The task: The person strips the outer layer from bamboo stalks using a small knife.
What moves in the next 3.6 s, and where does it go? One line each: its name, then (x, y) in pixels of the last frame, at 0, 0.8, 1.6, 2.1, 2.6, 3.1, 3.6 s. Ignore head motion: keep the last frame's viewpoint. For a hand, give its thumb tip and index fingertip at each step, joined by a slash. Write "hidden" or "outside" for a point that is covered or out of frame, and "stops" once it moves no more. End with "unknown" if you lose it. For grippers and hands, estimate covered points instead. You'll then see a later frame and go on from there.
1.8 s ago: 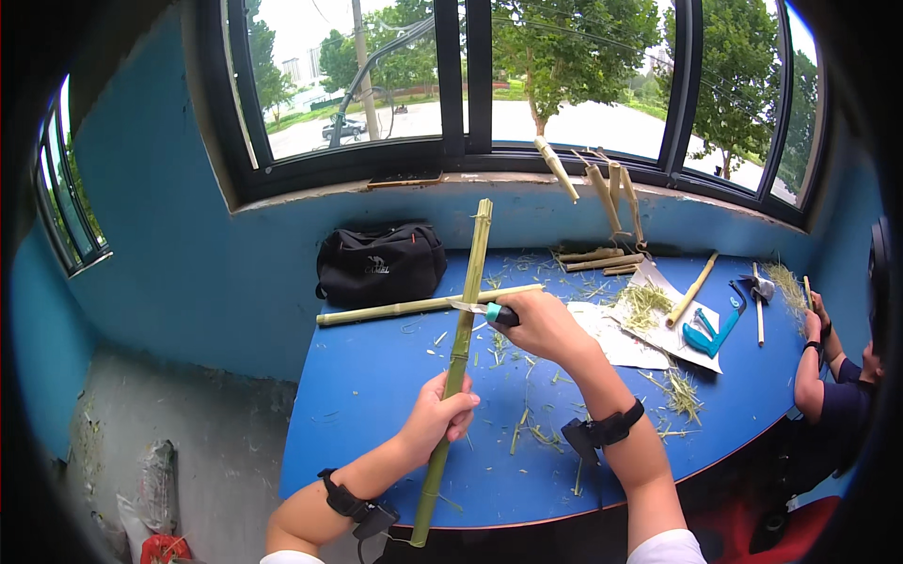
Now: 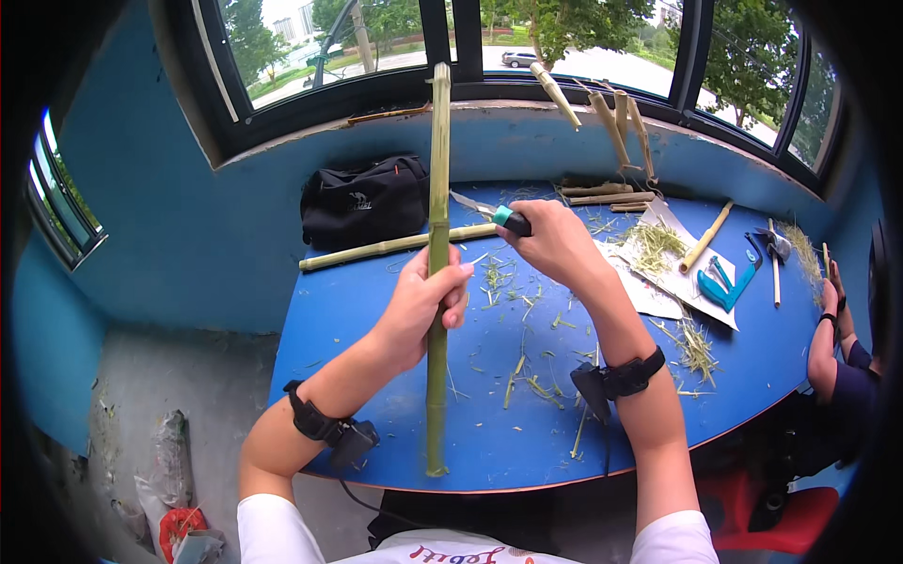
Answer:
partly peeled green bamboo stalk: (437, 268) (478, 194) (478, 201) (504, 199) (455, 187) (444, 290) (452, 303)
utility knife with teal and black handle: (502, 216) (591, 132) (533, 182) (565, 159) (554, 159) (490, 247) (508, 248)
left hand: (477, 275)/(459, 278) (525, 211)/(491, 227) (518, 232)/(495, 239) (531, 244)/(508, 242) (491, 237)/(475, 240) (452, 303)/(454, 311) (449, 299)/(479, 296)
right hand: (508, 262)/(523, 259) (609, 275)/(617, 273) (562, 268)/(572, 267) (572, 259)/(582, 259) (536, 240)/(548, 240) (490, 268)/(504, 265) (503, 275)/(515, 274)

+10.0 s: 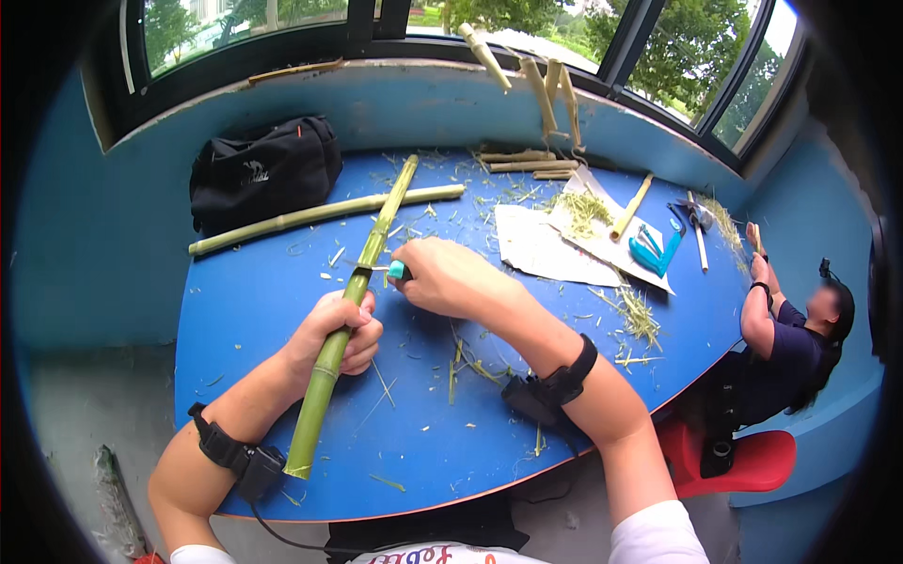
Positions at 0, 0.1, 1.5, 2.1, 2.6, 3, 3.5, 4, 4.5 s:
partly peeled green bamboo stalk: (351, 300) (354, 300) (363, 312) (376, 320) (367, 322) (361, 342) (381, 366) (370, 384) (368, 381)
utility knife with teal and black handle: (397, 269) (396, 272) (448, 223) (480, 213) (457, 229) (429, 260) (443, 280) (446, 324) (460, 295)
left hand: (370, 313)/(367, 315) (371, 321)/(368, 322) (370, 338)/(365, 335) (380, 354)/(377, 348) (387, 326)/(399, 322) (373, 375)/(370, 397) (399, 374)/(405, 368) (379, 392)/(345, 387) (389, 371)/(341, 383)
right hand: (412, 275)/(416, 273) (413, 278)/(416, 276) (448, 237)/(452, 238) (459, 230)/(466, 231) (456, 233)/(462, 237) (441, 256)/(450, 260) (451, 277)/(460, 280) (452, 309)/(463, 309) (470, 303)/(482, 301)

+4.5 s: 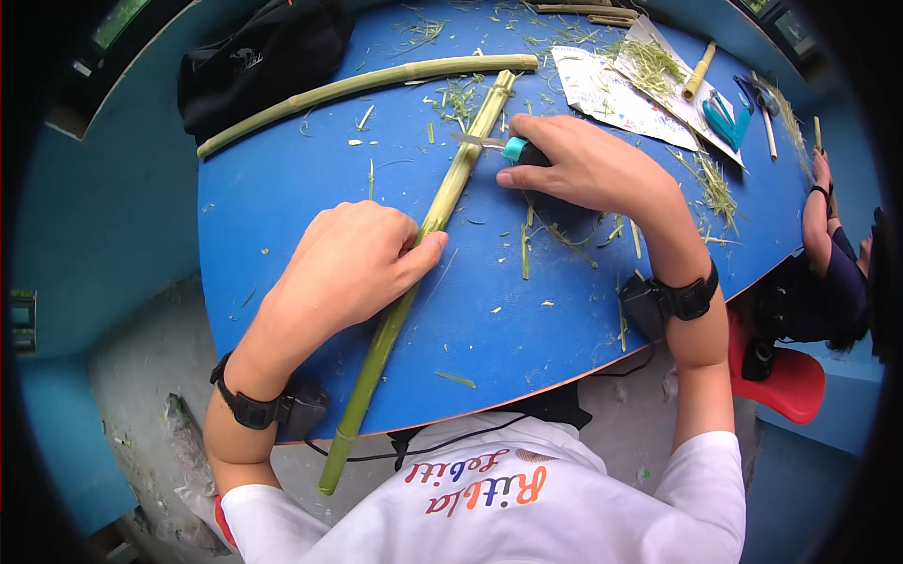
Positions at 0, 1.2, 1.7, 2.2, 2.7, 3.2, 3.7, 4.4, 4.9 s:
partly peeled green bamboo stalk: (418, 257) (479, 179) (484, 149) (476, 159) (475, 162) (395, 162) (391, 149) (454, 164) (454, 164)
utility knife with teal and black handle: (515, 148) (581, 111) (547, 139) (567, 100) (560, 129) hidden hidden (553, 126) (628, 78)
left hand: (440, 243)/(387, 263) (509, 161)/(461, 184) (504, 133)/(474, 170) (493, 175)/(471, 180) (504, 169)/(498, 169) (513, 222)/(521, 203) (479, 153)/(483, 138) (489, 165)/(464, 167) (485, 174)/(466, 177)
right hand: (527, 157)/(540, 154) (570, 127)/(586, 125) (543, 144)/(566, 137) (534, 120)/(563, 130) (552, 132)/(577, 138) unknown

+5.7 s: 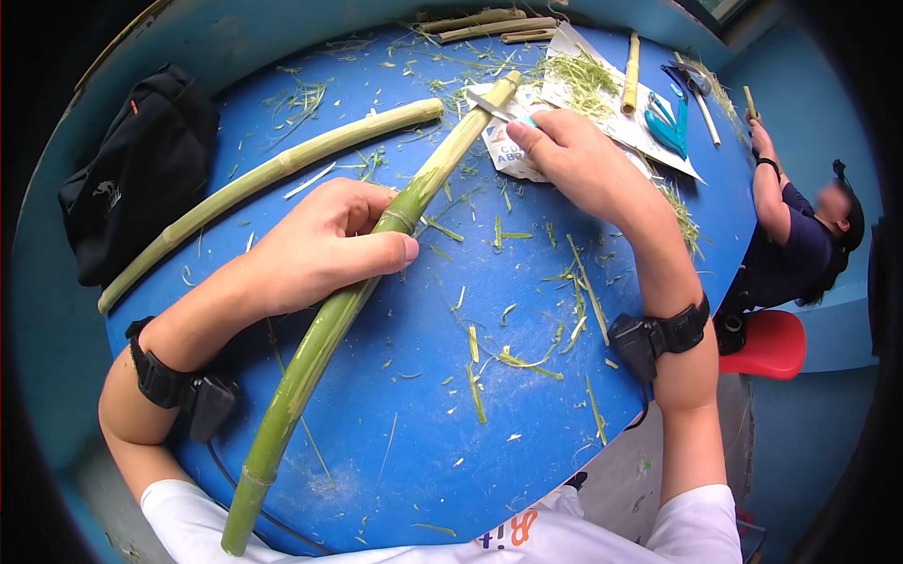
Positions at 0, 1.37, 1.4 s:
partly peeled green bamboo stalk: (361, 278) (380, 214) (377, 217)
utility knife with teal and black handle: (523, 125) (433, 199) (432, 199)
left hand: (423, 251)/(399, 264) (398, 248)/(393, 247) (398, 247)/(394, 246)
right hand: (521, 130)/(548, 156) (431, 212)/(468, 219) (430, 213)/(467, 220)

